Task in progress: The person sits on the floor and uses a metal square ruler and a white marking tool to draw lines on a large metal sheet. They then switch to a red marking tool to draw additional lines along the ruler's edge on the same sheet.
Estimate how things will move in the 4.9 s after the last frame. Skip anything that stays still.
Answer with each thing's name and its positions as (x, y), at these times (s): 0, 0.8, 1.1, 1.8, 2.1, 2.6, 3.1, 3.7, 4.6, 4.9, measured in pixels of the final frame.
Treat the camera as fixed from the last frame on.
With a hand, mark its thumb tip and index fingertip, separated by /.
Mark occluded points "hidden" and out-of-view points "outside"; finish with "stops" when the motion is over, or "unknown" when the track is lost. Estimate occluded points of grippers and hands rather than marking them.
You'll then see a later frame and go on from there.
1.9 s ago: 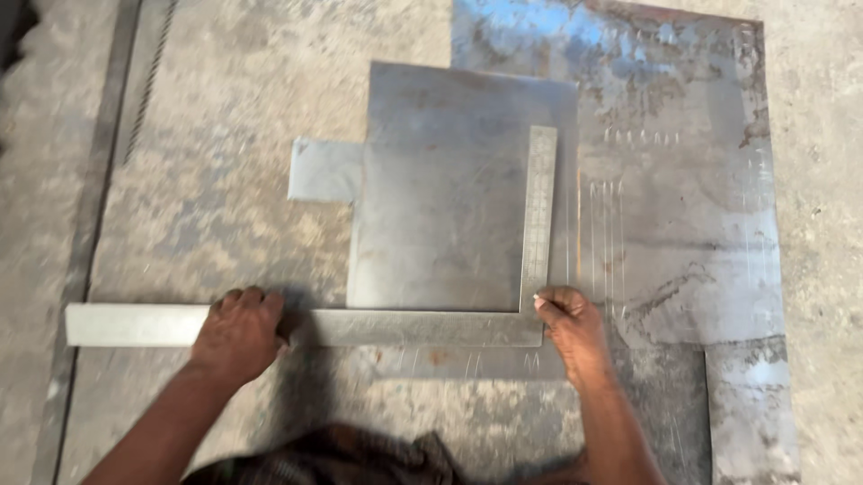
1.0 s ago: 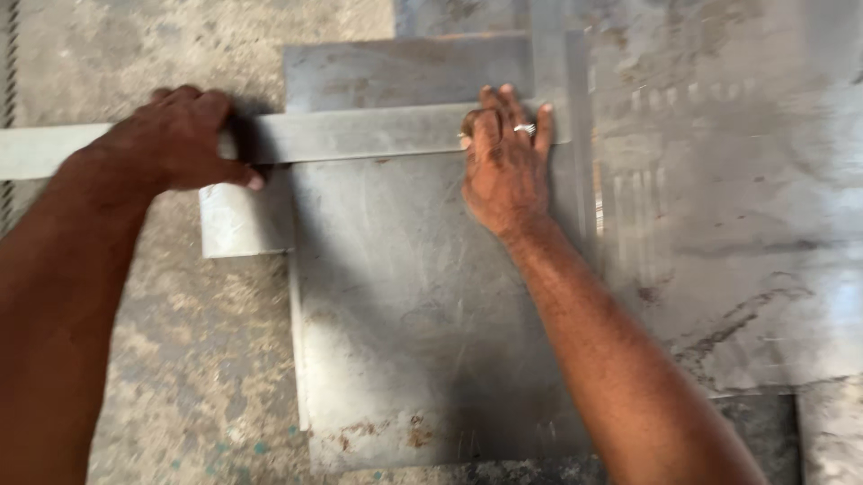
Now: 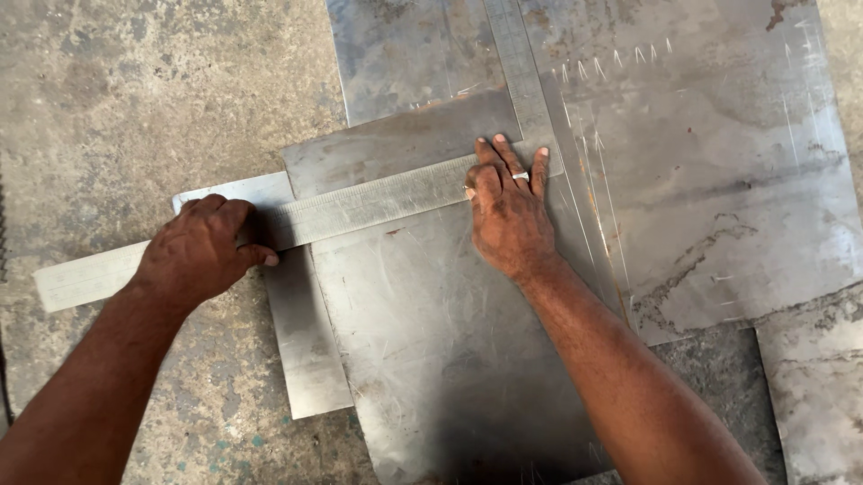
metal L-shaped square ruler: (351, 209) (358, 215) (347, 211) (347, 217) (365, 207) (369, 212) (351, 215) (342, 215) stops
small white chalk: (469, 193) (465, 195) (463, 192) (386, 242) (392, 232) (389, 235) (391, 228) (387, 227) (390, 222) (371, 232)
left hand: (276, 262)/(236, 213) (282, 267)/(249, 233) (275, 260)/(248, 220) (267, 247)/(257, 213) (283, 259)/(263, 218) (289, 265)/(265, 227) (281, 245)/(269, 215) (283, 249)/(271, 216) (288, 246)/(271, 208) (293, 243)/(274, 212)
right hand: (479, 189)/(478, 181) (474, 190)/(472, 185) (470, 195)/(472, 169) (393, 250)/(390, 230) (400, 235)/(396, 229) (397, 236)/(394, 232) (394, 236)/(395, 232) (397, 237)/(394, 236) (399, 227)/(395, 226) (379, 235)/(376, 230)

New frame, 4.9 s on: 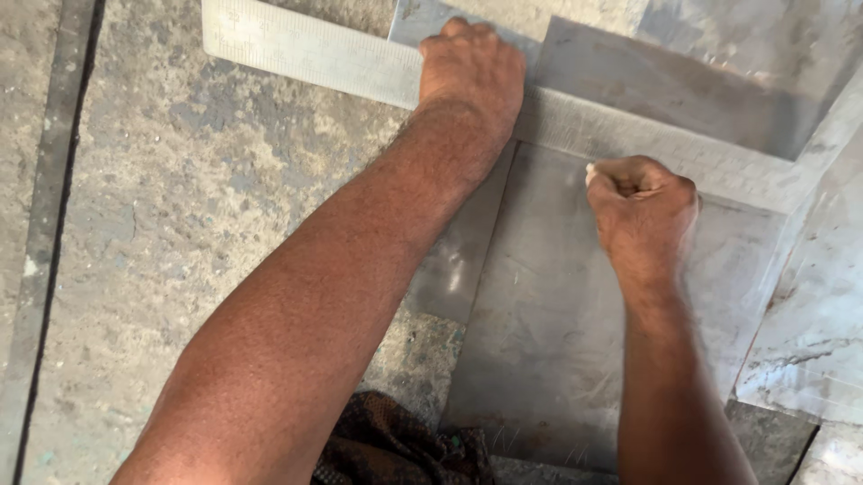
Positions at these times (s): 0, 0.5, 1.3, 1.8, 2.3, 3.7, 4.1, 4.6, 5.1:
metal L-shaped square ruler: (557, 120) (551, 118) (552, 115) (545, 92) (542, 88) (546, 82) (542, 90) (538, 99) (534, 100)
small white chalk: (591, 168) (587, 161) (583, 157) (673, 187) (763, 180) (759, 173) (746, 176) (731, 181) (731, 185)
left hand: (476, 119)/(474, 68) (469, 123)/(474, 65) (474, 115)/(474, 59) (454, 103)/(453, 43) (459, 111)/(438, 40) (459, 102)/(445, 25) (456, 110)/(439, 41) (453, 117)/(440, 46) (452, 118)/(437, 49)
right hand: (599, 177)/(598, 169) (592, 175)/(589, 171) (590, 168)/(590, 160) (680, 193)/(684, 186) (764, 192)/(765, 187) (766, 190)/(761, 183) (748, 193)/(744, 187) (734, 207)/(724, 196) (740, 200)/(736, 192)

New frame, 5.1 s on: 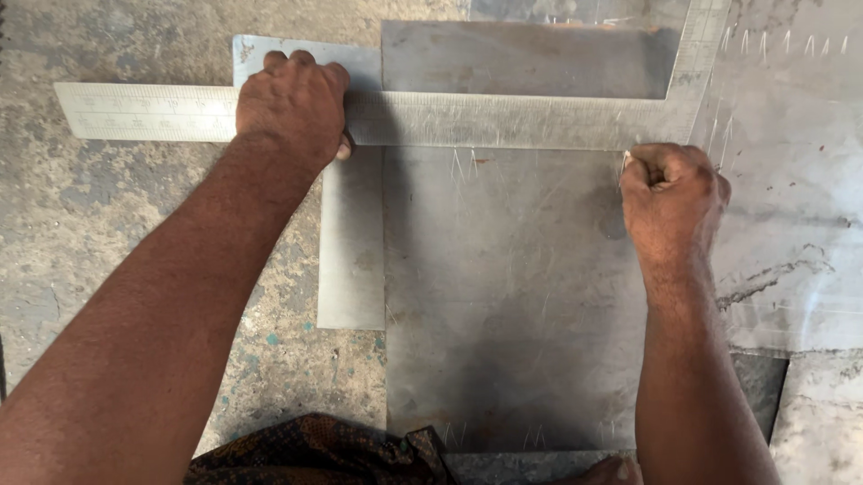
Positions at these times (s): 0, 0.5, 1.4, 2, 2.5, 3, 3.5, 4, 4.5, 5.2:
metal L-shaped square ruler: (421, 120) (423, 126) (390, 134) (388, 134) (391, 138) (388, 139) (387, 149) stops
small white chalk: (627, 156) (677, 125) (644, 123) (614, 159) (543, 156) (540, 160) (536, 178) (543, 172) (550, 166) (548, 185)
left hand: (345, 155)/(315, 96) (346, 161)/(318, 102) (335, 171)/(345, 111) (333, 171)/(342, 111) (329, 173)/(340, 114) stops
right hand: (639, 169)/(633, 162) (685, 133)/(687, 127) (648, 129)/(648, 127) (623, 173)/(623, 160) (550, 170)/(550, 164) (553, 174)/(547, 168) (551, 185)/(547, 180) (554, 189)/(547, 188) (563, 180)/(560, 174) (575, 195)/(564, 188)

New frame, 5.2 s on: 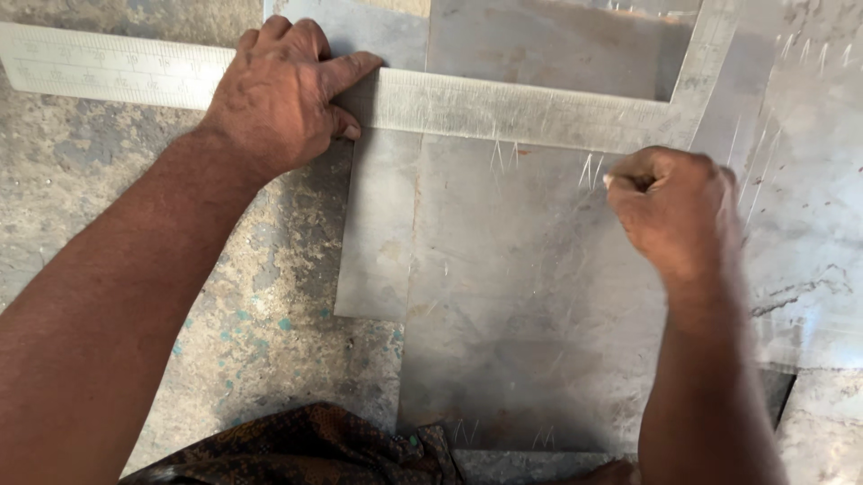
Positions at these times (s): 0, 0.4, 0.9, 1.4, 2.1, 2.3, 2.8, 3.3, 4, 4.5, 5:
metal L-shaped square ruler: (421, 104) (429, 95) (425, 90) (409, 183) hidden hidden hidden hidden hidden (488, 473) (523, 164)
small white chalk: (607, 179) (615, 153) (787, 360) (773, 445) (785, 450) (785, 450) (785, 450) (785, 450) (785, 450) (785, 450) hidden
red marking tool: (624, 460) (624, 460) (624, 460) (624, 460) (624, 460) (624, 460) hidden hidden hidden (581, 483) (536, 406)
left hand: (356, 131)/(370, 62) (357, 128)/(373, 56) (337, 115)/(365, 45) (261, 258)/(224, 217) outside unknown
right hand: (631, 190)/(619, 180) (624, 162)/(615, 165) (793, 364)/(790, 358) (768, 448)/(771, 431) outside/(610, 479) outside/(616, 479) outside/(602, 479) unknown

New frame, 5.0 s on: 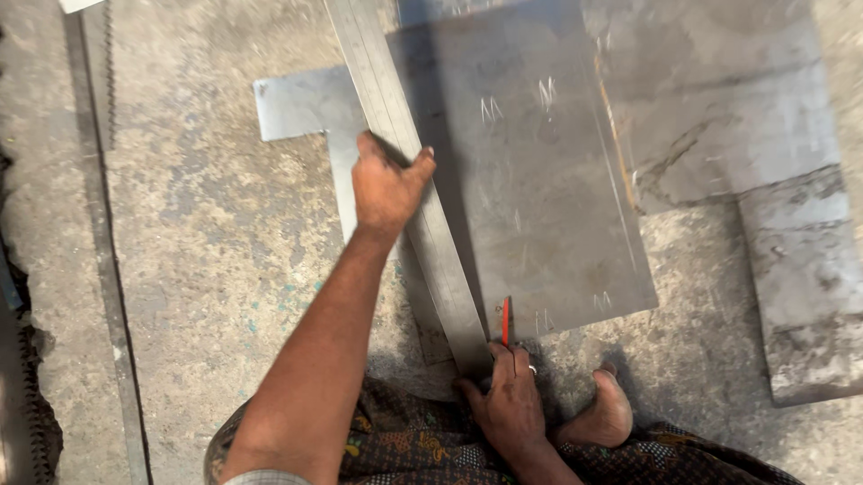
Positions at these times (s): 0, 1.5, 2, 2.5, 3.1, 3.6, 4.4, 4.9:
metal L-shaped square ruler: (398, 141) (427, 120) (432, 146) (446, 217) (447, 222) (445, 218) (436, 157) (437, 157)
left hand: (431, 153)/(387, 146) (455, 150)/(409, 99) (451, 148)/(405, 97) (448, 158)/(403, 108) (448, 160)/(404, 114) (449, 162)/(407, 114) stops

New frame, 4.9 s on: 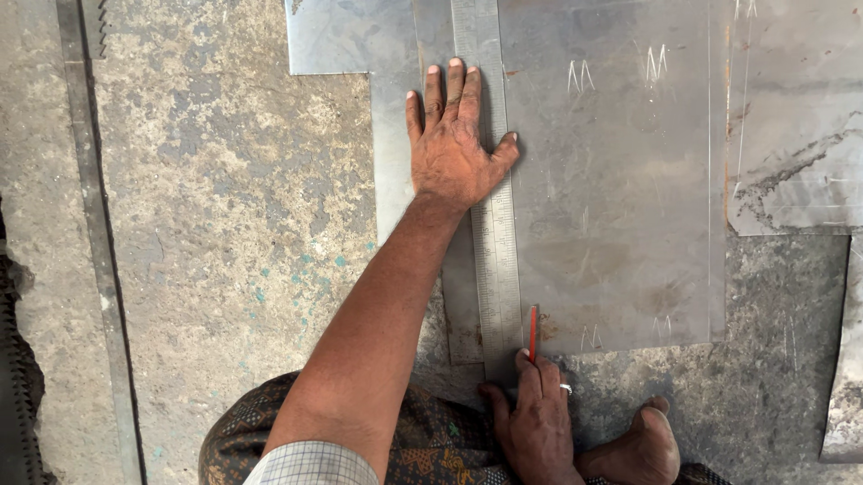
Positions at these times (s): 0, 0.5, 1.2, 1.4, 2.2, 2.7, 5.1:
metal L-shaped square ruler: (491, 128) (491, 126) (488, 147) (491, 132) (484, 56) (477, 11) (490, 197)
red marking tool: (533, 334) (534, 333) (531, 330) (537, 327) (582, 180) outside (534, 346)
left hand: (510, 138)/(467, 70) (510, 139)/(466, 69) (489, 200)/(466, 69) (490, 198)/(468, 64) (490, 180)/(472, 36) (484, 170)/(470, 28) (507, 118)/(462, 47)
right hand: (487, 389)/(523, 355) (487, 389)/(522, 354) (486, 384)/(521, 350) (496, 379)/(528, 347) (581, 195)/(592, 177) outside (479, 380)/(524, 344)

